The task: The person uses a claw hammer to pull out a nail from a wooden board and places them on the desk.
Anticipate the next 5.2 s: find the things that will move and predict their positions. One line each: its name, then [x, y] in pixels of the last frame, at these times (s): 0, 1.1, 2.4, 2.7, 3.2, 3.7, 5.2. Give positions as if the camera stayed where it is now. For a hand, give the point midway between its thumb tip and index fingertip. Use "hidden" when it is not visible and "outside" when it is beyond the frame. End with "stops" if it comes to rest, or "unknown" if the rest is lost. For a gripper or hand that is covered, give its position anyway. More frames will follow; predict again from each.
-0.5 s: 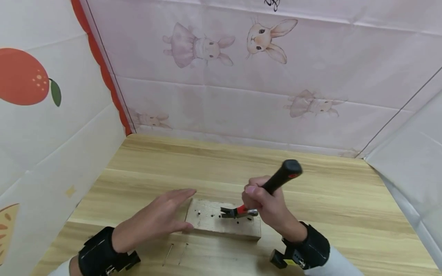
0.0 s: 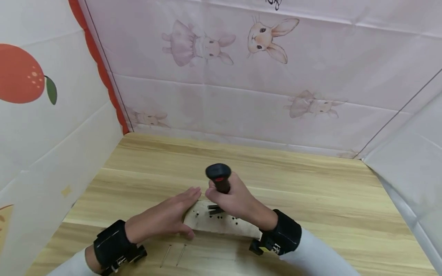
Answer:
claw hammer with red and black handle: [221, 192] [194, 193] [221, 179] [225, 175] [242, 171] [248, 172] [256, 176]
right hand: [210, 194] [188, 201] [211, 181] [215, 176] [234, 171] [240, 171] [247, 179]

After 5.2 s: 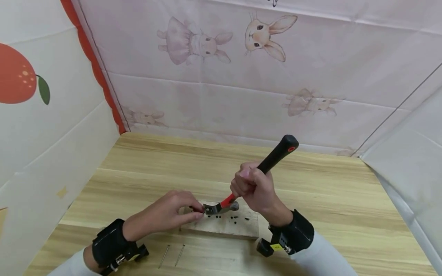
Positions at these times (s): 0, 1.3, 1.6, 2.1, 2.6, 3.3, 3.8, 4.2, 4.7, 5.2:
claw hammer with red and black handle: [254, 177] [268, 194] [280, 200] [301, 208] [315, 216] [308, 215] [303, 225] [302, 228] [296, 220] [288, 224]
thin metal nail: [202, 212] [198, 220] [184, 228] hidden hidden [171, 255] stops
left hand: [202, 215] [196, 225] [179, 234] [162, 253] [160, 249] [169, 242] [174, 226] stops
right hand: [245, 180] [256, 199] [268, 204] [288, 211] [301, 218] [297, 216] [292, 219] [290, 222] [283, 209] [282, 206]

